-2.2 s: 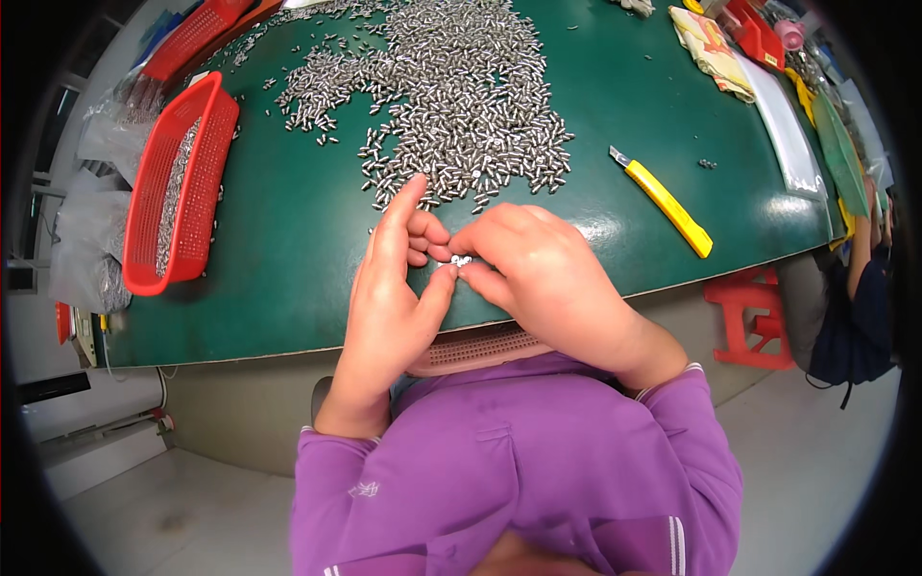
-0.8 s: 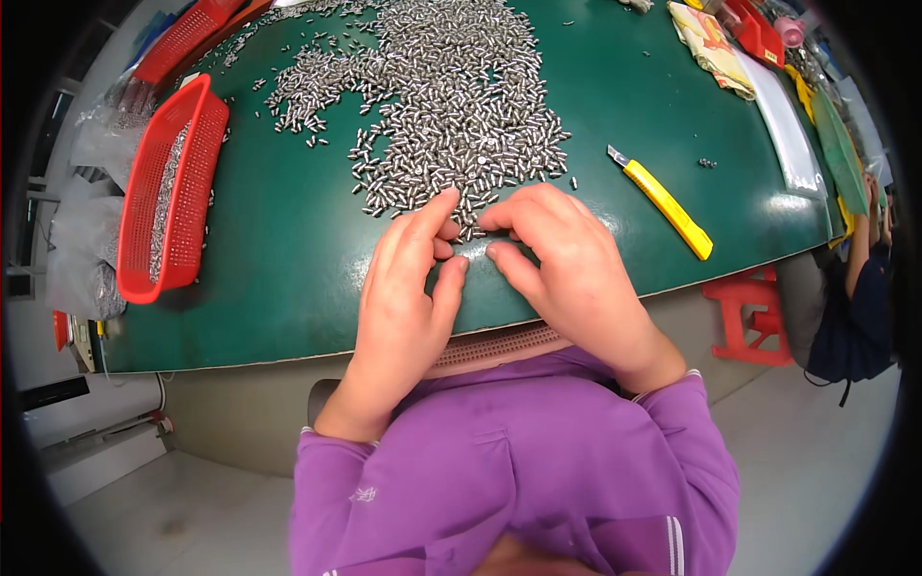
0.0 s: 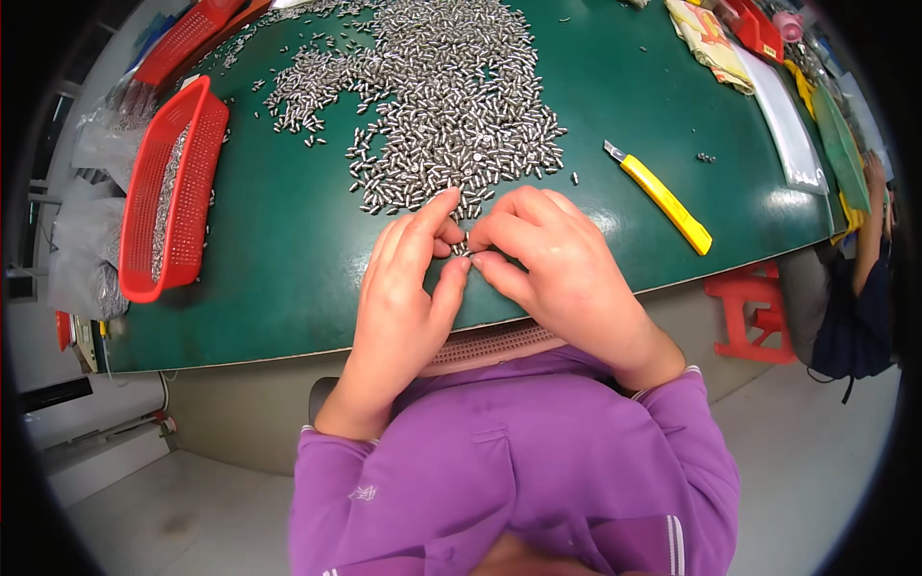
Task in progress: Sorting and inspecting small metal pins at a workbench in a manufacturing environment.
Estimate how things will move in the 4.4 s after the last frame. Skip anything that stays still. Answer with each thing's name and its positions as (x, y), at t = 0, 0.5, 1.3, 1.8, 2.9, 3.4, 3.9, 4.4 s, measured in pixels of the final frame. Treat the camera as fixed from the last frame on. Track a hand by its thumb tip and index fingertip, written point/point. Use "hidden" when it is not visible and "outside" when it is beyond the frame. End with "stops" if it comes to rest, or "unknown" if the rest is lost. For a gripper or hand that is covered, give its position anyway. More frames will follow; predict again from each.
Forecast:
bunch of small metal pins: (462, 249) (470, 256) (471, 258) (467, 255) (459, 256) (458, 267) stops
left hand: (456, 261)/(458, 192) (460, 267)/(466, 197) (449, 263)/(466, 201) (440, 263)/(438, 177) (442, 267)/(433, 191) (442, 274)/(444, 198) (437, 273)/(444, 205) (434, 277)/(436, 207)
right hand: (488, 259)/(488, 245) (495, 259)/(492, 247) (490, 259)/(486, 246) (491, 265)/(478, 233) (481, 263)/(474, 242) (475, 269)/(476, 254) (465, 276)/(472, 261) (466, 277)/(471, 259)

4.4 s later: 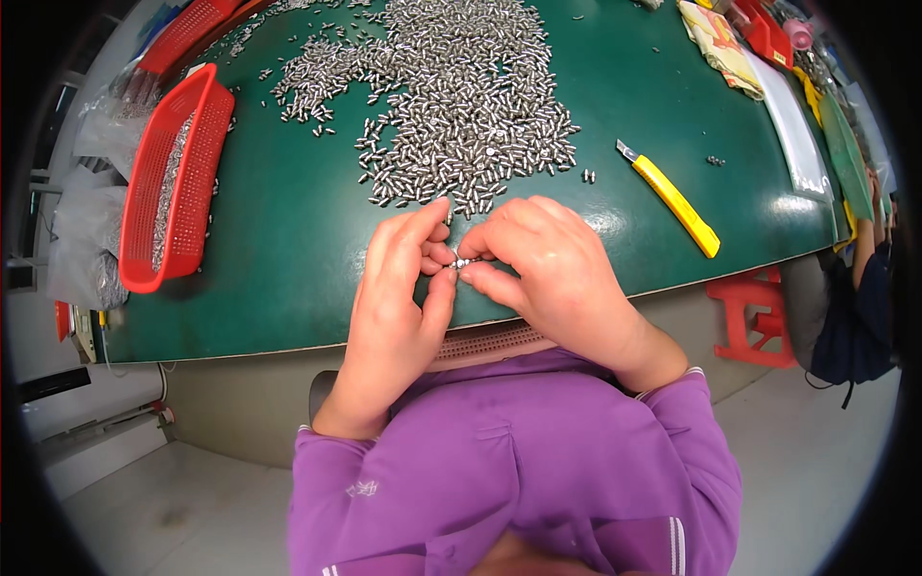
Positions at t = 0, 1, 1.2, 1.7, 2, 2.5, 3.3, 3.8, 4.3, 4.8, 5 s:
bunch of small metal pins: hidden (470, 250) (471, 251) (480, 250) (476, 258) (469, 259) (475, 268) stops
left hand: (442, 272)/(447, 201) (456, 260)/(458, 181) (459, 264)/(464, 187) (451, 261)/(469, 197) (449, 263)/(476, 202) (449, 267)/(460, 193) (458, 278)/(479, 218) (460, 277)/(475, 224) stops
right hand: (475, 273)/(481, 255) (500, 248)/(493, 231) (503, 253)/(496, 236) (506, 254)/(509, 241) (494, 273)/(505, 255) (491, 275)/(505, 257) (493, 278)/(505, 263) (490, 279)/(503, 263) (496, 278)/(507, 265) (489, 279)/(500, 262) (489, 278)/(496, 262)

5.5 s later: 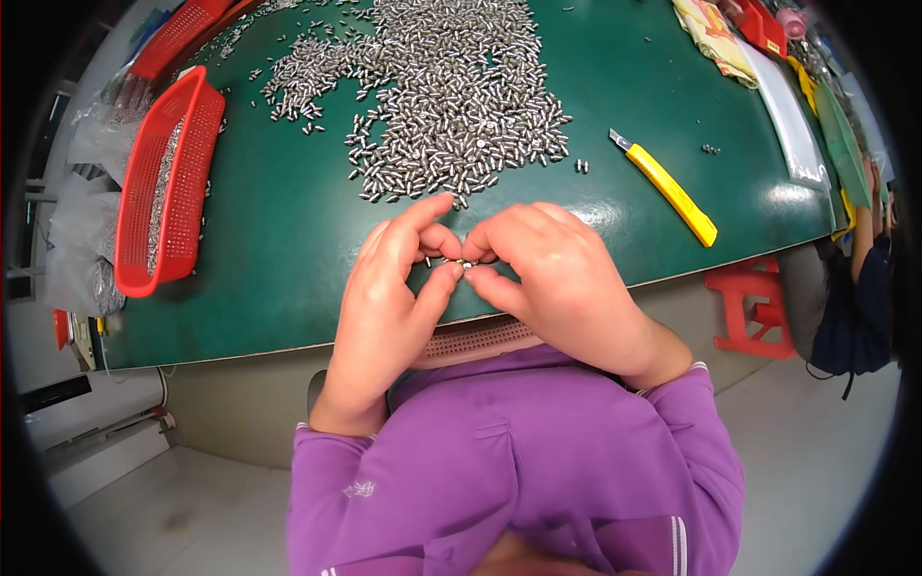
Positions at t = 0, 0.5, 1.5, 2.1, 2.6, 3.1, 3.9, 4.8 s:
bunch of small metal pins: hidden hidden (447, 244) (441, 252) (445, 254) (455, 257) (455, 257) (455, 264)
left hand: (449, 268)/(448, 200) (445, 269)/(434, 173) (444, 252)/(437, 170) (431, 258)/(403, 159) (432, 260)/(418, 171) (436, 269)/(430, 180) (442, 265)/(422, 174) (409, 261)/(373, 173)
right hand: (481, 272)/(485, 254) (476, 281)/(464, 254) (501, 238)/(481, 210) (473, 268)/(457, 241) (475, 261)/(455, 243) (475, 257)/(441, 212) (473, 263)/(443, 206) (466, 284)/(446, 247)

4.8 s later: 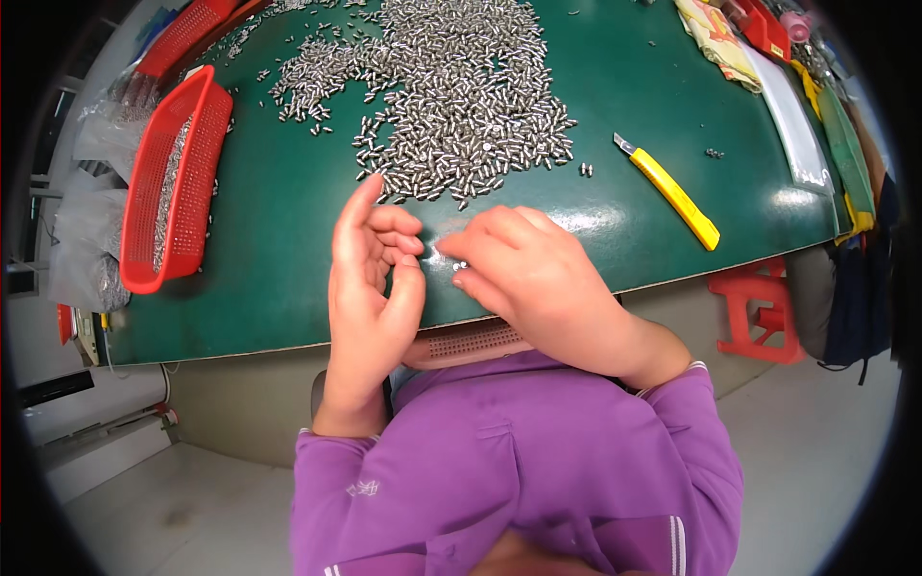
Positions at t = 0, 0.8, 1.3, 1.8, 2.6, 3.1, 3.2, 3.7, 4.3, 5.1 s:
bunch of small metal pins: hidden (472, 220) (469, 239) (475, 242) (479, 242) (468, 246) (468, 246) (469, 240) (467, 249) (463, 248)
left hand: (414, 261)/(379, 174) (455, 236)/(445, 149) (455, 245)/(451, 165) (450, 249)/(450, 168) (447, 252)/(441, 170) (444, 255)/(436, 164) (443, 255)/(433, 163) (451, 250)/(440, 168) (451, 256)/(439, 172) (425, 254)/(401, 161)
right hand: (470, 285)/(450, 248) (497, 228)/(496, 212) (492, 244)/(496, 234) (488, 250)/(474, 218) (481, 251)/(470, 213) (495, 253)/(478, 208) (491, 254)/(476, 209) (482, 250)/(479, 225) (492, 251)/(497, 239) (474, 266)/(466, 240)

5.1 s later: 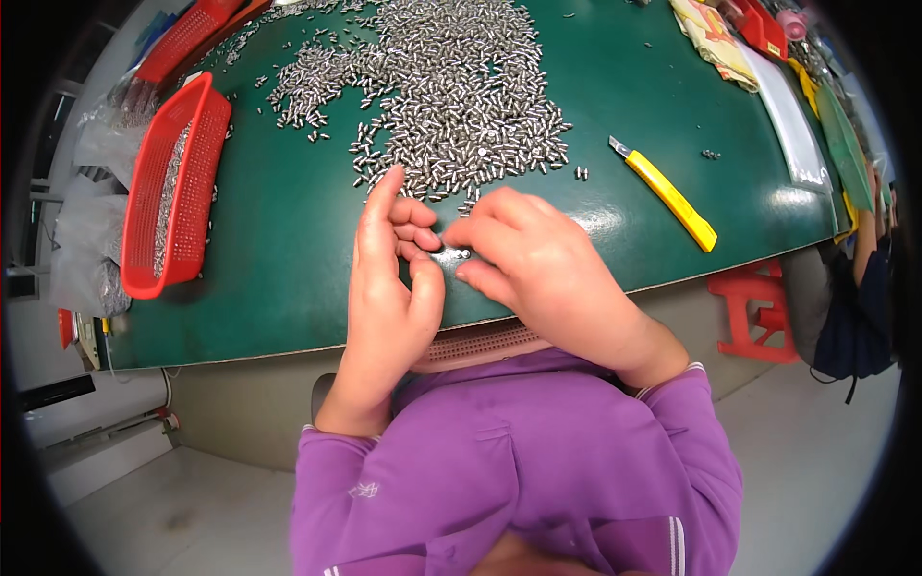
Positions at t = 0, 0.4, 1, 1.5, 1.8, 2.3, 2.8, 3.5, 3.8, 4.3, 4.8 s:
bunch of small metal pins: (460, 253) (492, 337) hidden hidden hidden hidden hidden hidden hidden hidden hidden
left hand: (423, 260)/(398, 167) (452, 244)/(434, 157) (458, 247)/(457, 170) (454, 252)/(443, 171) (453, 252)/(437, 170) (450, 246)/(432, 172) (456, 254)/(441, 180) (454, 256)/(438, 175) (435, 259)/(422, 169) (424, 255)/(410, 167) (447, 231)/(431, 148)
right hand: (471, 271)/(463, 246) (503, 289)/(489, 263) (491, 251)/(498, 234) (501, 237)/(488, 227) (495, 240)/(477, 221) (489, 242)/(485, 224) (482, 249)/(487, 238) (485, 256)/(490, 239) (485, 260)/(487, 234) (489, 294)/(495, 286) (540, 202)/(533, 159)

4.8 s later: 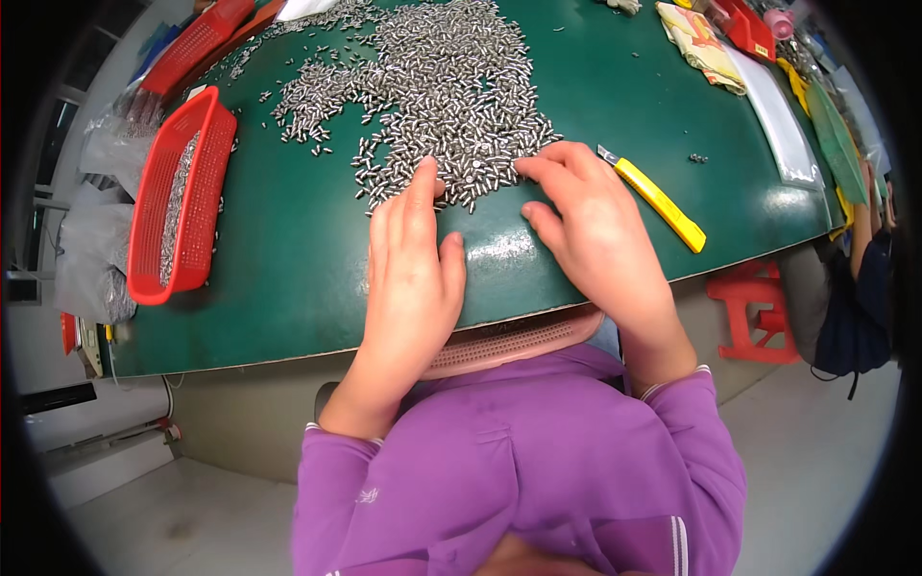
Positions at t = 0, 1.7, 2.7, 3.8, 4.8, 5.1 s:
bunch of small metal pins: hidden (471, 248) (466, 248) (474, 256) (487, 287) hidden
left hand: (445, 239)/(428, 160) (447, 255)/(437, 181) (454, 252)/(431, 177) (454, 263)/(440, 179) (467, 295)/(465, 213) (460, 296)/(439, 203)
right hand: (533, 210)/(525, 169) (490, 252)/(461, 196) (487, 247)/(462, 190) (485, 262)/(459, 201) (498, 298)/(470, 225) (524, 261)/(508, 223)

